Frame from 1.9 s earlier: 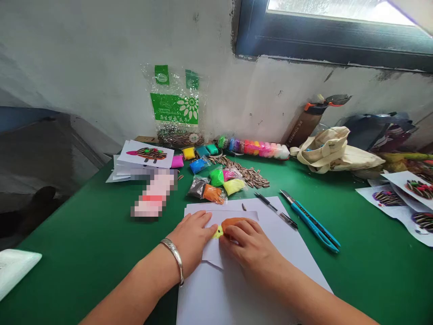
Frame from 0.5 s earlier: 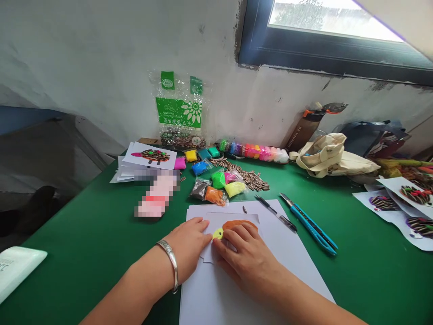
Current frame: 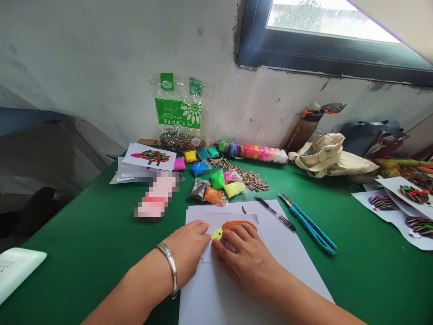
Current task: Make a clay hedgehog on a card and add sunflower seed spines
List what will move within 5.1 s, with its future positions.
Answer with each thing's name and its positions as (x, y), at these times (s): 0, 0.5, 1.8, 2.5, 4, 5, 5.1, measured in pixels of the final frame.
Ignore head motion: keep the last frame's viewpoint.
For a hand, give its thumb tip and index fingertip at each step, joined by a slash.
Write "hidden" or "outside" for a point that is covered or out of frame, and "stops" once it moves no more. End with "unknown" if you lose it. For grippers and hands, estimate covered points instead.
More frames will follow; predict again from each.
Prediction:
left hand: (200, 248)/(212, 246) (201, 246)/(216, 238) (205, 235)/(212, 236) (222, 226)/(231, 227) (221, 219)/(224, 217) (220, 208)/(228, 204) (213, 196)/(218, 191)
right hand: (220, 255)/(214, 244) (222, 253)/(213, 241) (259, 187)/(255, 191) (226, 228)/(221, 238) (250, 204)/(243, 205) (249, 203)/(248, 212) (249, 203)/(247, 210)

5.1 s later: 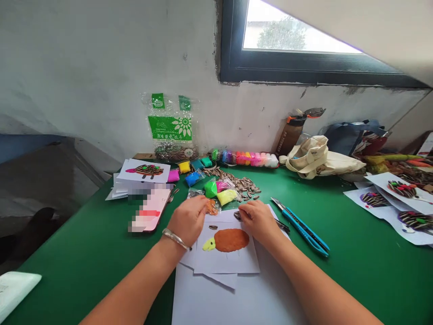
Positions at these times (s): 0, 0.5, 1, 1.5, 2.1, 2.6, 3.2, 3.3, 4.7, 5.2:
small bag of black clay: (194, 194) (195, 197) (208, 205) (220, 216) (221, 233) (224, 243) (222, 252) (222, 254) (224, 256) (222, 247)
left hand: (205, 207)/(210, 201) (193, 201)/(195, 189) (206, 211)/(207, 190) (217, 225)/(224, 203) (225, 229)/(229, 216) (229, 232)/(236, 233) (229, 240)/(233, 248) (229, 242)/(231, 251) (227, 245)/(231, 253) (226, 236)/(232, 239)
right hand: (242, 210)/(240, 218) (242, 209)/(237, 212) (241, 213)/(232, 205) (236, 220)/(229, 212) (232, 223)/(234, 227) (234, 223)/(225, 222) (234, 238)/(232, 242) (235, 240)/(231, 245) (237, 241)/(237, 250) (236, 235)/(229, 232)

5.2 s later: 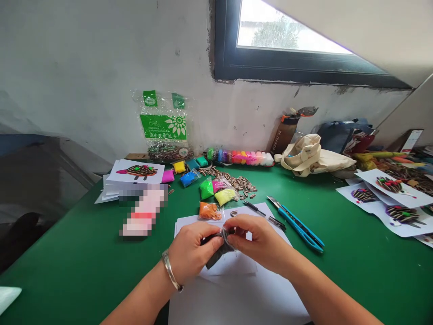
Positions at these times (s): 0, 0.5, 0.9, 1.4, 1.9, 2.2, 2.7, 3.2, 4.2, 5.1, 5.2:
small bag of black clay: (219, 250) (217, 246) (214, 252) (211, 260) (205, 249) (205, 244) (196, 227) (188, 209) stops
small piece of black clay: hidden hidden hidden hidden (226, 228) (230, 217) (227, 221) (223, 226) (224, 229) hidden hidden
left hand: (223, 238)/(229, 241) (222, 235)/(229, 235) (230, 240)/(235, 236) (228, 239)/(228, 244) (220, 224)/(218, 229) (216, 221)/(216, 221) (201, 206)/(201, 207) (221, 228)/(225, 220) (225, 232)/(230, 226) (231, 248)/(227, 264) (231, 244)/(226, 262)
right hand: (233, 237)/(226, 234) (236, 234)/(227, 235) (228, 237)/(223, 242) (228, 239)/(225, 246) (229, 229)/(229, 235) (232, 219)/(229, 220) (232, 222)/(232, 223) (225, 231)/(227, 226) (226, 230)/(224, 233) (222, 260)/(210, 243) (222, 261)/(210, 234)

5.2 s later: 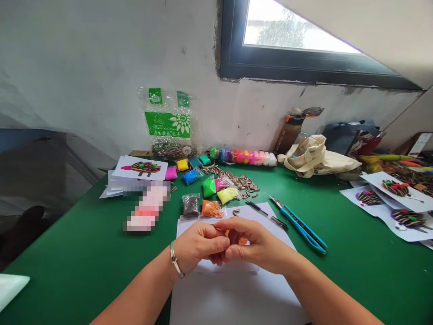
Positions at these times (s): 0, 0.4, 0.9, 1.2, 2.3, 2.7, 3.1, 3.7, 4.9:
left hand: (234, 241)/(228, 258) (229, 229)/(223, 246) (230, 230)/(229, 241) (230, 228)/(228, 242) (230, 229)/(228, 240) (229, 229)/(225, 240) (231, 230)/(225, 231) (230, 229)/(227, 235) (225, 221)/(222, 225)
right hand: (225, 256)/(213, 230) (227, 241)/(222, 237) (229, 228)/(223, 230) (230, 228)/(227, 236) (231, 230)/(228, 238) (231, 229)/(227, 237) (231, 227)/(228, 229) (230, 229)/(226, 237) (233, 221)/(235, 221)

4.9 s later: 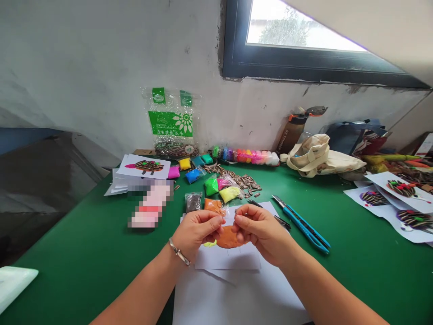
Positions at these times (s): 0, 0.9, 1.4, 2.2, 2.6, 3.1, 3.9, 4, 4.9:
right hand: (236, 218)/(238, 219) (232, 220)/(230, 222) (232, 218)/(231, 219) (232, 221)/(240, 234) (232, 222)/(230, 224) (232, 223)/(229, 221) (247, 248)/(239, 251) (246, 249)/(237, 249) (244, 246)/(240, 254)

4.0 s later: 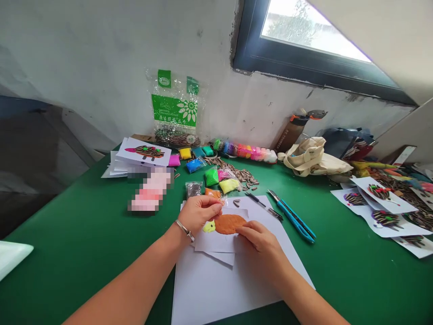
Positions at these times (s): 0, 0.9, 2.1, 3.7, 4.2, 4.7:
right hand: (244, 235)/(234, 235) (242, 232)/(236, 240) (247, 239)/(237, 239) (248, 242)/(235, 236) (245, 244)/(233, 240) unknown

